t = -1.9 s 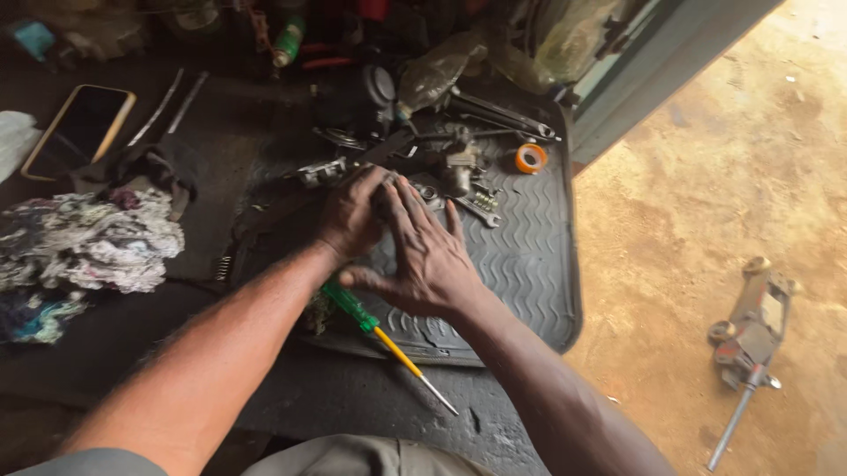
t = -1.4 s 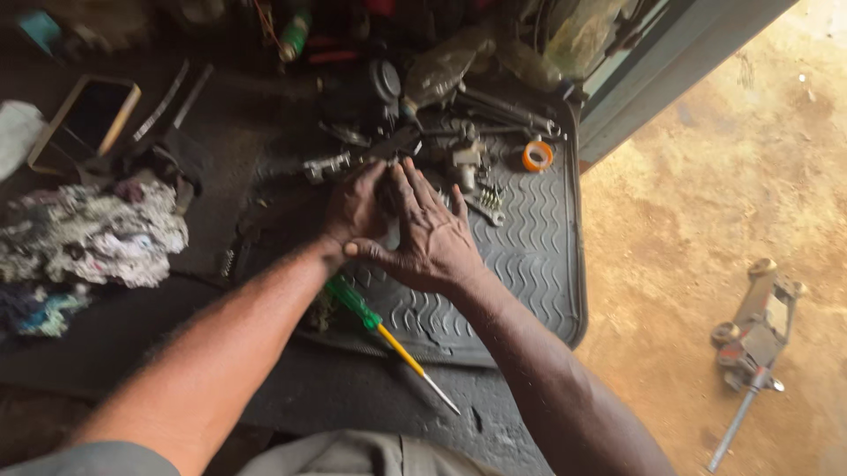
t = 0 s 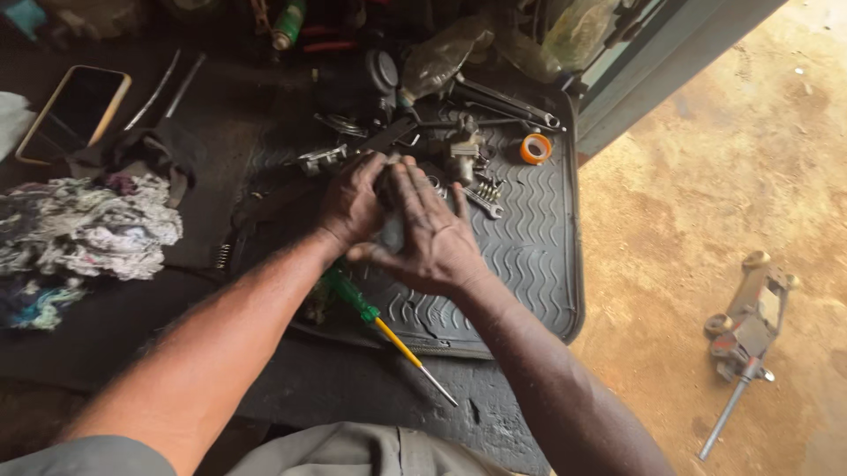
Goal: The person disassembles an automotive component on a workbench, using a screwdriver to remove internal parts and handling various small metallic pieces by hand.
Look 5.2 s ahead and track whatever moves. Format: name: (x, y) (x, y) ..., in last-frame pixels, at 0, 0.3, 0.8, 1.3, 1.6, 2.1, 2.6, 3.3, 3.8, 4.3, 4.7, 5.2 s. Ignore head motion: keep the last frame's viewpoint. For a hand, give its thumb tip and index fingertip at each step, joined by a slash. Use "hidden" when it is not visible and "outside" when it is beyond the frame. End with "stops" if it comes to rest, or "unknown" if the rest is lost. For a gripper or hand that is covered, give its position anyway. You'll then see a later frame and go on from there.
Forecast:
metal pump housing with oval flange: (388, 177) (397, 196) (390, 189) (393, 192) (392, 187) (395, 186) (387, 196) (391, 196) (390, 191) (392, 195) stops
small folded piece of sandpaper: hidden (408, 201) (401, 191) (409, 243) (416, 229) (416, 229) (416, 229) (414, 234) (437, 235) (450, 252) (438, 244) (435, 252)
left hand: (390, 198)/(385, 157) (398, 197)/(394, 180) (405, 194)/(396, 177) (409, 209)/(390, 178) (409, 206)/(389, 173) (409, 210)/(391, 175) (406, 215)/(386, 179) stops
right hand: (356, 270)/(402, 169) (358, 306)/(409, 205) (364, 262)/(416, 177) (373, 326)/(403, 255) (436, 276)/(444, 251) (416, 284)/(424, 264) (405, 286)/(411, 269) (408, 246)/(419, 227) (440, 241)/(441, 234) (468, 241)/(462, 231) (443, 250)/(451, 243) (434, 253)/(439, 238)

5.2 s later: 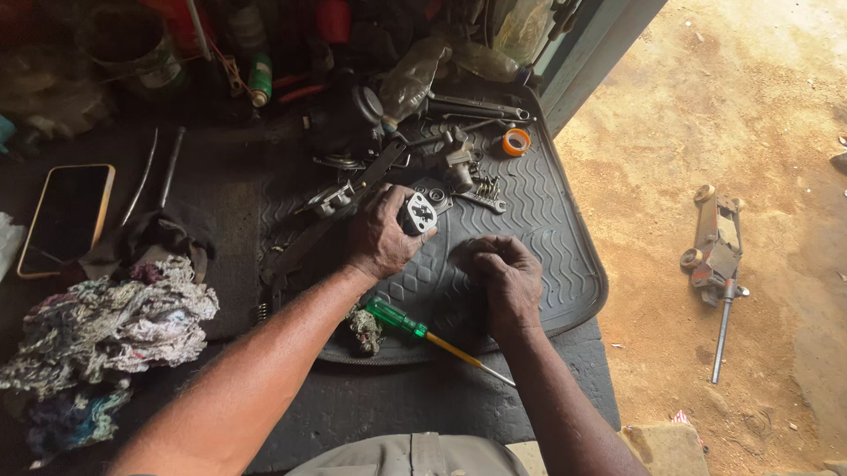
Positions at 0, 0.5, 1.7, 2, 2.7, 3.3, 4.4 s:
small folded piece of sandpaper: (466, 254) (431, 208) (416, 223) (464, 241) (465, 263) (462, 250) (442, 233)
left hand: (434, 230)/(412, 197) (438, 219)/(414, 201) (428, 212)/(417, 197) (435, 227)/(416, 198) (437, 228)/(418, 198) (436, 228)/(417, 197) (437, 220)/(416, 193)
right hand: (477, 254)/(477, 239) (440, 220)/(440, 209) (420, 260)/(424, 224) (484, 245)/(480, 228) (468, 261)/(480, 242) (468, 257)/(464, 250) (446, 218)/(451, 214)

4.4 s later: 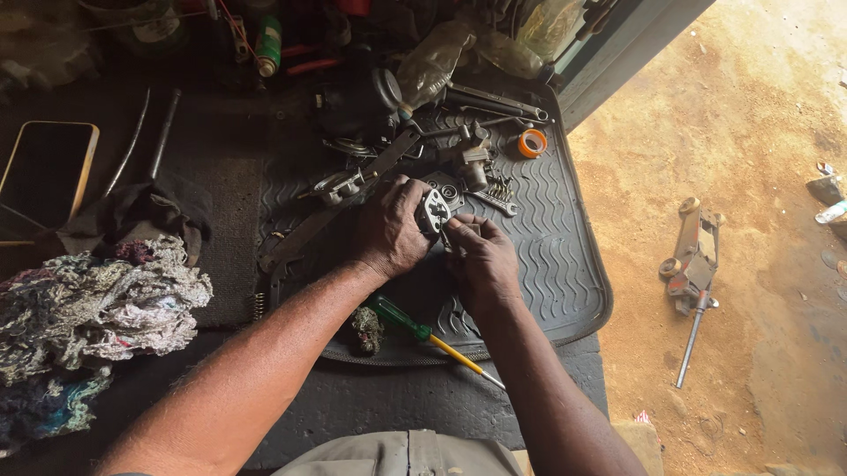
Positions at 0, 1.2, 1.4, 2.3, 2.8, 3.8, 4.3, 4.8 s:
metal pump housing with oval flange: (434, 210) (434, 206) (429, 205) (428, 201) (423, 196) (426, 211) stops
small folded piece of sandpaper: (446, 235) (440, 223) (433, 227) (429, 221) (423, 210) (434, 211) (430, 205) (441, 216)
right hand: (456, 223)/(460, 219) (435, 215)/(443, 220) (437, 220)/(446, 221) (428, 221)/(434, 225) (426, 199)/(433, 200) (433, 191)/(435, 197) (435, 190)/(437, 193) (444, 206)/(445, 207)

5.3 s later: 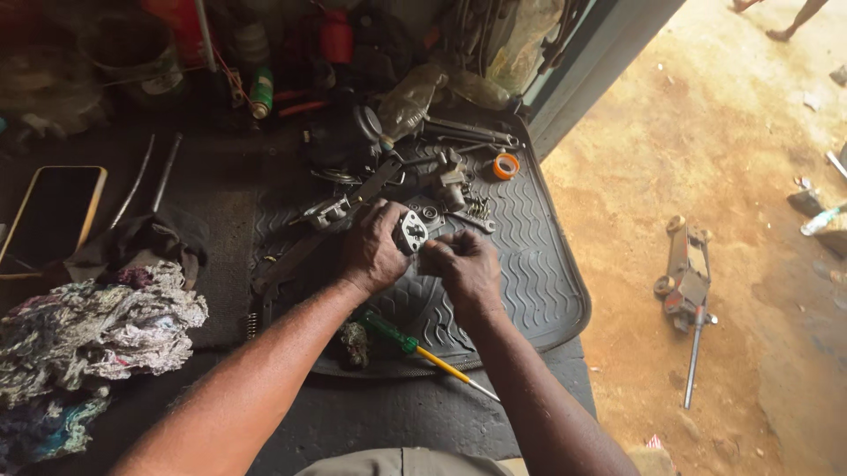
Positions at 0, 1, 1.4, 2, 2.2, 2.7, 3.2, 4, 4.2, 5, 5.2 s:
small folded piece of sandpaper: (427, 259) (423, 247) (429, 237) (424, 250) (418, 259) (417, 251) (419, 248) (420, 243) (417, 250) stops

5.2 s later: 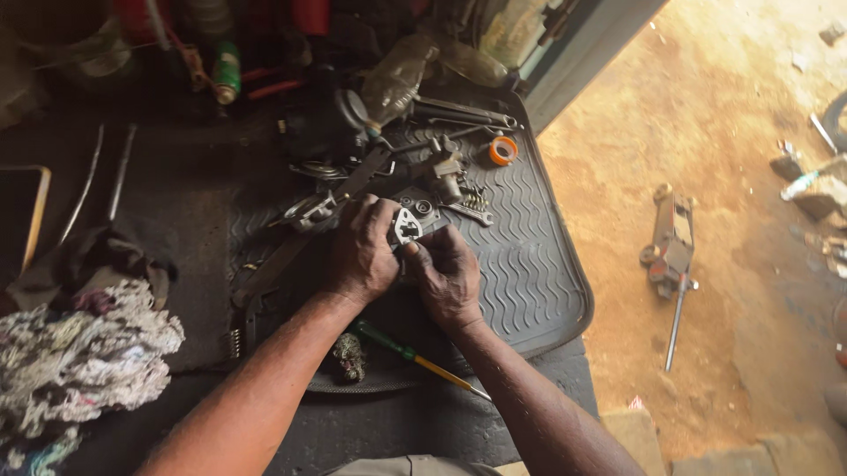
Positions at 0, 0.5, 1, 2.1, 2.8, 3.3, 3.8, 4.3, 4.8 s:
small folded piece of sandpaper: (412, 254) (409, 257) (411, 251) (412, 258) (411, 254) (411, 254) (412, 247) (413, 269) (420, 238)
right hand: (410, 246)/(421, 249) (409, 246)/(420, 253) (410, 244)/(423, 250) (410, 248)/(422, 251) (412, 242)/(420, 243) (411, 245)/(423, 253) (412, 236)/(419, 242) (415, 259)/(425, 265) (420, 225)/(424, 226)

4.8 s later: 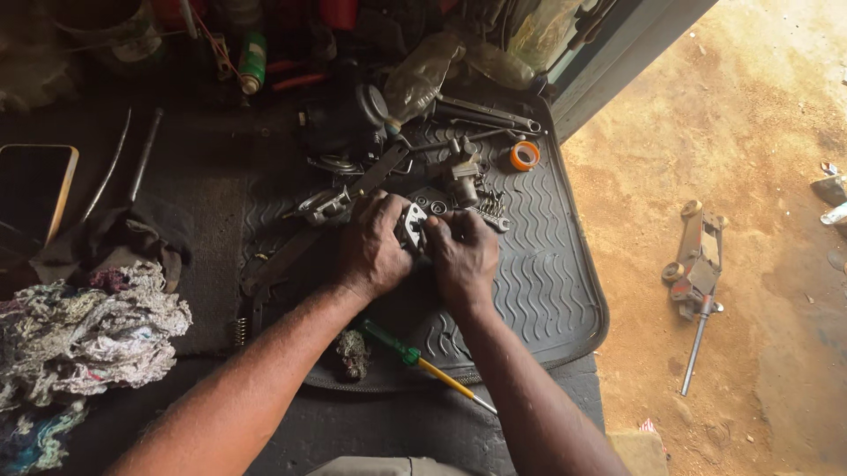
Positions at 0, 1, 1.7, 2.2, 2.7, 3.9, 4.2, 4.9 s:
small folded piece of sandpaper: (430, 233) (421, 219) (405, 236) (413, 218) (412, 224) (432, 242) (418, 236) (415, 247)
right hand: (431, 220)/(435, 221) (428, 202)/(436, 204) (411, 216)/(415, 225) (415, 202)/(425, 206) (412, 203)/(425, 206) (429, 231)/(435, 239) (419, 227)/(422, 232) (414, 230)/(423, 236)

